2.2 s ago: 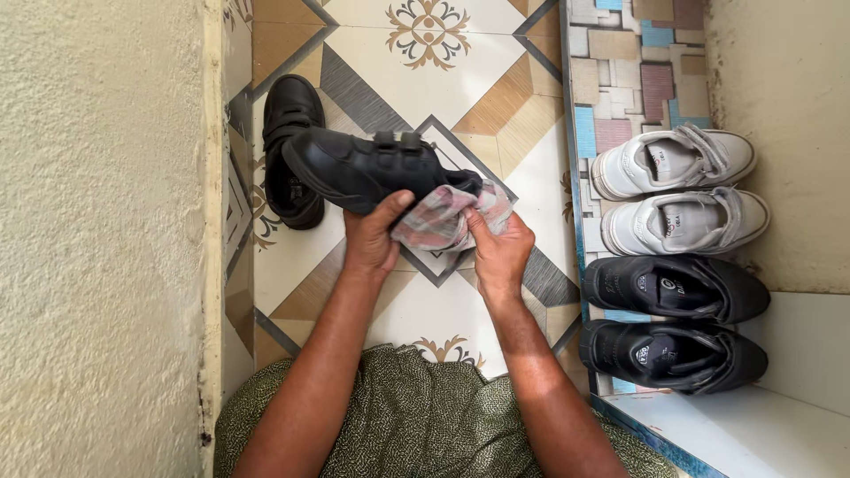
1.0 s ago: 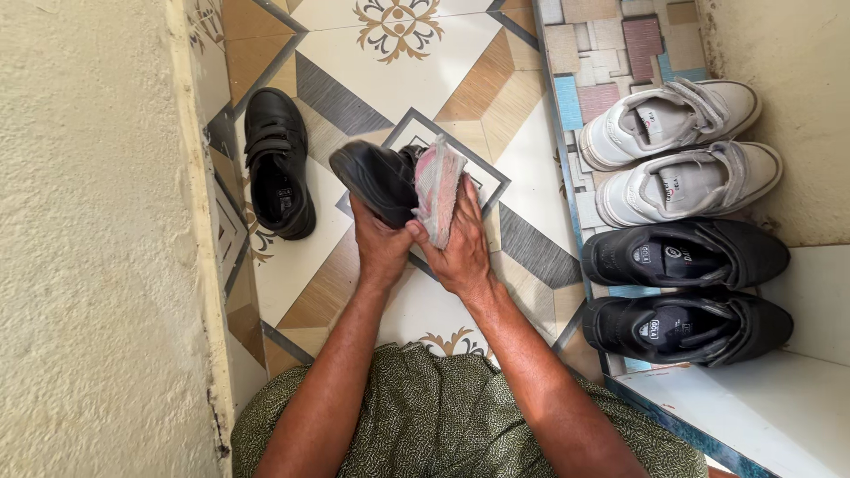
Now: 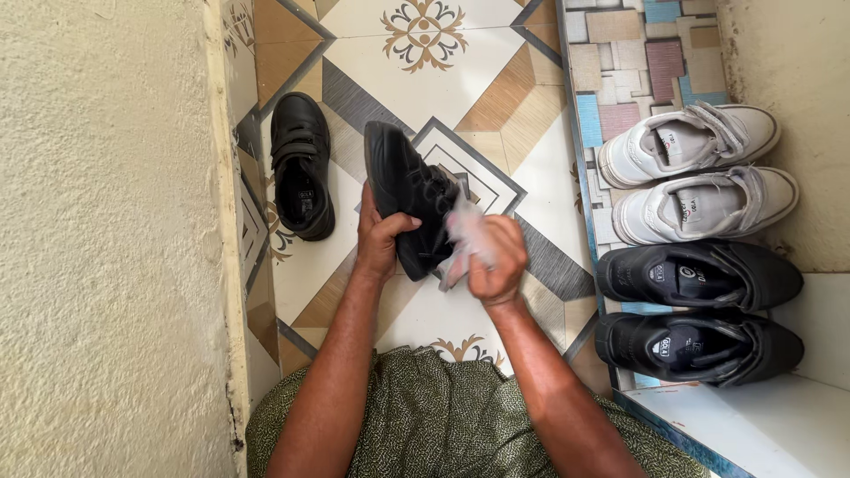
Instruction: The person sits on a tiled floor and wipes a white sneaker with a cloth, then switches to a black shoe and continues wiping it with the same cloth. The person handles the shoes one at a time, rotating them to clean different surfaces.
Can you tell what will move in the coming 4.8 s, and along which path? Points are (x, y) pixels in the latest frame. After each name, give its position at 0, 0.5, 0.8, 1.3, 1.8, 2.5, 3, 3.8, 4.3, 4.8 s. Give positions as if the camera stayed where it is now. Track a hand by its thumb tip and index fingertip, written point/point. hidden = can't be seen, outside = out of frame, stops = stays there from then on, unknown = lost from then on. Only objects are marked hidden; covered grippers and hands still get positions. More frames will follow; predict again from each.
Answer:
black velcro shoe: (412, 199) (416, 197) (393, 187) (411, 196) (386, 177) (410, 192) (436, 223) (401, 186) (411, 170) (452, 227)
pink and grey striped cloth: (467, 236) (451, 195) (482, 219) (463, 193) (469, 237) (478, 225) (468, 197) (456, 200) (501, 206) (493, 224)
left hand: (408, 225)/(397, 169) (410, 193)/(409, 163) (363, 175)/(406, 172) (366, 180)/(411, 179) (410, 199)/(390, 167) (441, 214)/(381, 167) (456, 231)/(423, 179) (432, 209)/(370, 166) (422, 195)/(378, 158) (418, 192)/(464, 203)
right hand: (471, 243)/(464, 223) (436, 224)/(445, 201) (504, 223)/(497, 195) (459, 213)/(450, 184) (439, 231)/(446, 197) (485, 220)/(479, 183) (459, 218)/(471, 182) (429, 250)/(452, 180) (508, 193)/(520, 167) (503, 207)/(495, 176)

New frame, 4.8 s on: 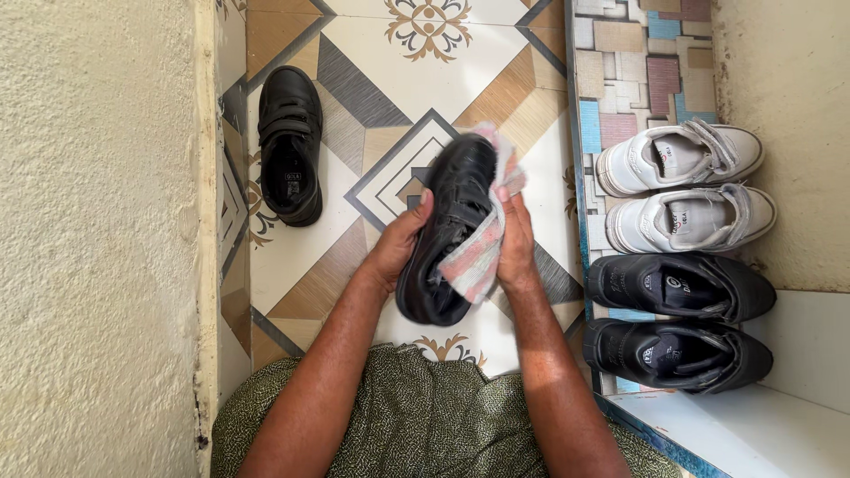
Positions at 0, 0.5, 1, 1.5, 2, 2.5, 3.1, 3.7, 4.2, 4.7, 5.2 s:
black velcro shoe: (448, 226) (434, 217) (375, 182) (424, 208) (420, 227) (386, 188) (423, 206) (445, 235) (386, 179) (410, 171) (434, 191)
pink and grey striped cloth: (487, 226) (477, 241) (428, 231) (471, 147) (480, 201) (423, 207) (461, 197) (508, 192) (442, 212) (465, 224) (465, 245)
left hand: (416, 188)/(460, 202) (407, 183)/(446, 205) (339, 161)/(395, 159) (390, 174)/(436, 184) (405, 197)/(438, 207) (372, 182)/(399, 177) (397, 193)/(420, 189) (424, 210)/(440, 194) (352, 171)/(374, 157) (442, 210)/(385, 161) (440, 213)/(405, 174)
right hand: (499, 209)/(491, 178) (487, 222)/(460, 198) (464, 224)/(435, 209) (477, 215)/(454, 183) (476, 205)/(470, 182) (429, 228)/(416, 205) (464, 207)/(467, 171) (523, 177)/(491, 156) (397, 260)/(427, 198) (468, 202)/(467, 186) (492, 200)/(461, 170)

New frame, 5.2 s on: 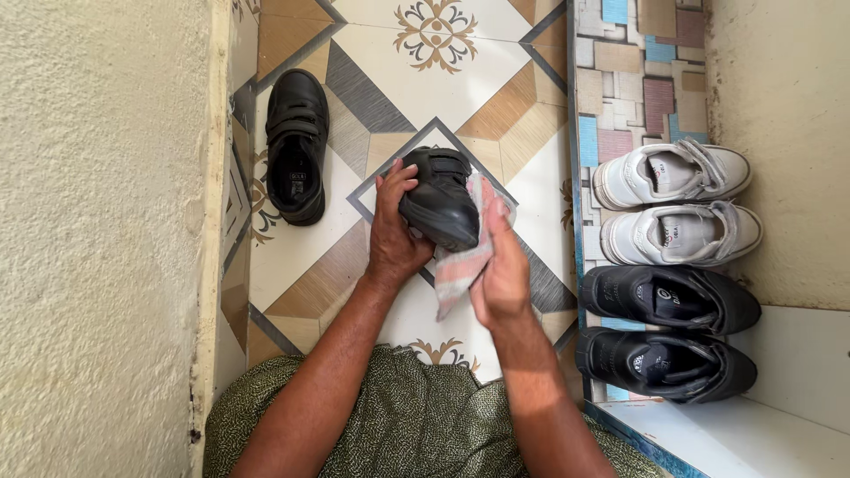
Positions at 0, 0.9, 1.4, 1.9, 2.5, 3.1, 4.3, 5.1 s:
black velcro shoe: (438, 198) (426, 196) (416, 183) (442, 210) (452, 240) (399, 179) (403, 191) (434, 179)
pink and grey striped cloth: (467, 252) (477, 195) (452, 228) (480, 244) (501, 199) (468, 248) (455, 210) (452, 219)
left hand: (442, 220)/(411, 180) (443, 224)/(394, 162) (444, 215)/(376, 164) (420, 195)/(439, 182) (429, 203)/(460, 222) (388, 185)/(395, 162) (443, 217)/(379, 161) (462, 224)/(416, 163)
right hand: (496, 209)/(467, 179) (473, 232)/(492, 174) (438, 229)/(456, 214) (528, 210)/(481, 188) (515, 200)/(510, 163) (459, 214)/(472, 196) (420, 246)/(452, 188) (414, 282)/(458, 201)

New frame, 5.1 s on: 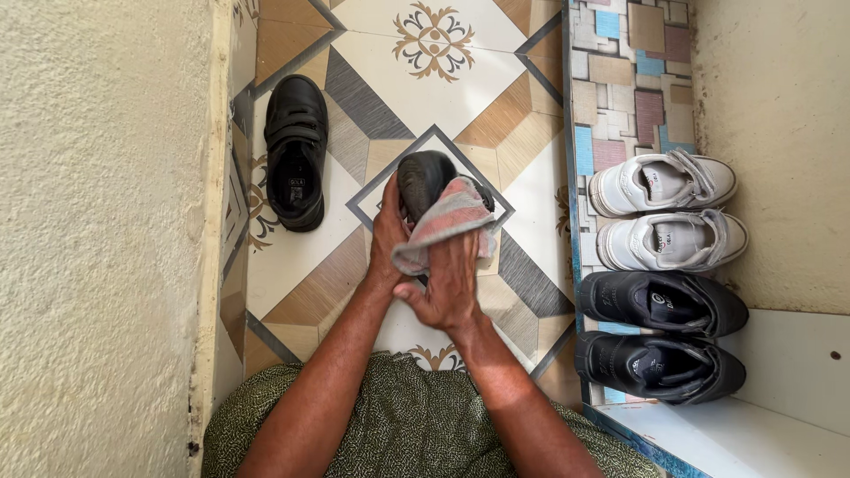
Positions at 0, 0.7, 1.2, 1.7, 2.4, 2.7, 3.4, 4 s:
black velcro shoe: (428, 186) (481, 258) (461, 238) (451, 247) (412, 218) (341, 180) (402, 180) (421, 201)
pink and grey striped cloth: (448, 224) (519, 254) (486, 239) (528, 240) (459, 223) (445, 262) (434, 226) (457, 219)
left hand: (456, 230)/(410, 169) (461, 298)/(478, 207) (450, 284)/(454, 185) (429, 268)/(448, 205) (362, 183)/(411, 182) (287, 190)/(312, 155) (427, 222)/(372, 180) (442, 237)/(390, 179)
right hand: (411, 287)/(453, 206) (584, 185)/(537, 216) (501, 204)/(488, 202) (587, 188)/(549, 201) (490, 212)/(445, 212) (459, 235)/(440, 235) (453, 238)/(447, 197) (506, 236)/(442, 203)

